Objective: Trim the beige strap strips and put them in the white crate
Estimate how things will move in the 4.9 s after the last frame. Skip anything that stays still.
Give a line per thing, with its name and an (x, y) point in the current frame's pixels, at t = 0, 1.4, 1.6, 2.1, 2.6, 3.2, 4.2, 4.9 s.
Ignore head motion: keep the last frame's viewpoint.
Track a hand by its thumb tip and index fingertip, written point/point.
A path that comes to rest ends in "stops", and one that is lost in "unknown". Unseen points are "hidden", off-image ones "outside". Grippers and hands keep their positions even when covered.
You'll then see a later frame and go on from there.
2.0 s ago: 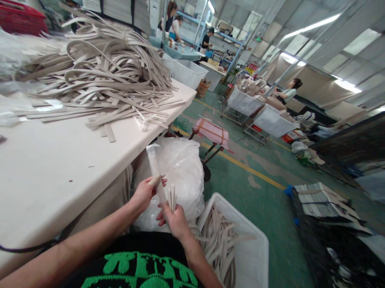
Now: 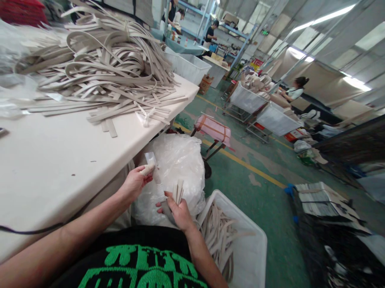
bunch of beige strap strips: (177, 194) (171, 199) (171, 203) (169, 196) (176, 172) (206, 155) (274, 246) (218, 229)
clear plastic sleeve: (151, 163) (153, 175) (154, 178) (161, 175) hidden hidden hidden hidden
left hand: (156, 167)/(155, 169) (149, 159)/(152, 158) (152, 163)/(155, 163) (165, 184)/(166, 186) (177, 192)/(173, 196) (183, 202)/(182, 202) (181, 193)/(181, 188) (181, 203)/(180, 199)
right hand: (166, 196)/(159, 196) (163, 201)/(159, 207) (165, 204)/(161, 211) (162, 199)/(160, 206) (172, 174)/(168, 178) (200, 158)/(192, 160) (268, 249)/(266, 264) (214, 234)/(210, 235)

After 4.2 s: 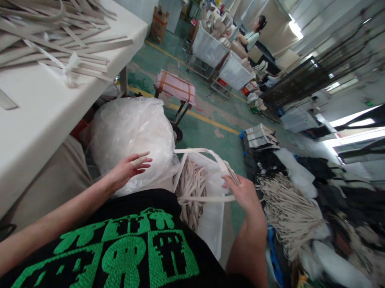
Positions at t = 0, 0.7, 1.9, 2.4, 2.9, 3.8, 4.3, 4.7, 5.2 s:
bunch of beige strap strips: (229, 173) (191, 176) hidden hidden (146, 155) (148, 129) (175, 105) (180, 102) (180, 112)
clear plastic sleeve: hidden hidden hidden hidden hidden (126, 165) (126, 163) (127, 180) (118, 154)
left hand: (149, 158)/(150, 154) (152, 167)/(152, 164) outside outside outside (136, 167)/(135, 173) (127, 170)/(128, 175) (126, 189)/(123, 195) (127, 164)/(127, 167)
right hand: (225, 176)/(224, 185) (189, 181)/(186, 182) unknown

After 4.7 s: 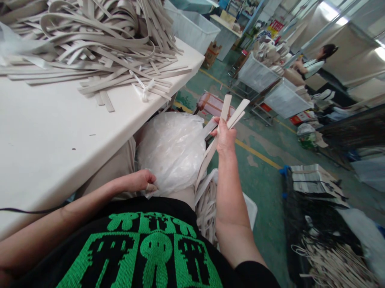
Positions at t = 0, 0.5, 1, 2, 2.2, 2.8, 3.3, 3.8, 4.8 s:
bunch of beige strap strips: (225, 125) (221, 133) (179, 186) (177, 182) (180, 171) (174, 170) (171, 168) (168, 170) (175, 174)
clear plastic sleeve: (161, 184) (162, 159) (158, 154) (158, 147) (166, 152) (168, 143) (167, 144) (161, 150) (165, 164)
left hand: (157, 191)/(152, 196) (164, 169)/(163, 171) (158, 154)/(160, 156) (162, 150)/(164, 150) (171, 161)/(170, 163) (170, 162)/(176, 168) (170, 154)/(173, 160) (166, 156)/(166, 158) (166, 160)/(169, 166)
right hand: (220, 117)/(215, 120) (216, 129)/(211, 132) (175, 189)/(172, 194) (173, 184)/(167, 192) (172, 173)/(167, 182) (167, 171)/(160, 182) (167, 170)/(159, 176) (164, 169)/(159, 177) (168, 178)/(165, 184)

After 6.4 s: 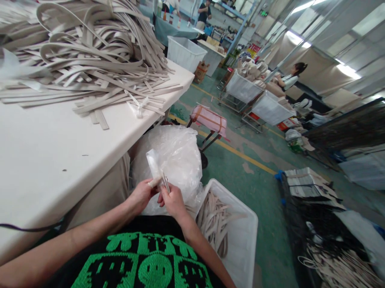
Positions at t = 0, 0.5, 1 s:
left hand: (162, 176)/(165, 182) (158, 173)/(159, 173) (158, 174)/(160, 177)

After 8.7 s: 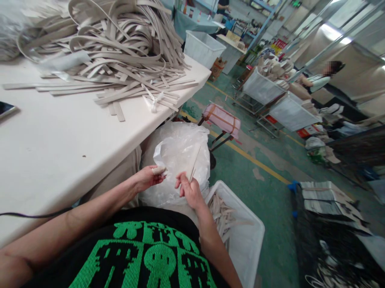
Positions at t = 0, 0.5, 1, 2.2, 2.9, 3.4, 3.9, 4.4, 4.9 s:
bunch of beige strap strips: (191, 168) (171, 186) (172, 185) (172, 187) (179, 194) (176, 186) (177, 178) (175, 177) (171, 181)
clear plastic sleeve: (159, 157) (163, 157) (166, 157) (163, 161) (161, 169) (158, 155) (162, 147) (168, 152) (164, 156)
right hand: (182, 174)/(176, 179) (163, 197)/(161, 212) (166, 192)/(159, 201) (170, 186)/(164, 195) (180, 177)/(171, 183) (174, 182)/(170, 190) (173, 175)/(167, 182) (172, 175)/(168, 182) (169, 178)/(165, 184)

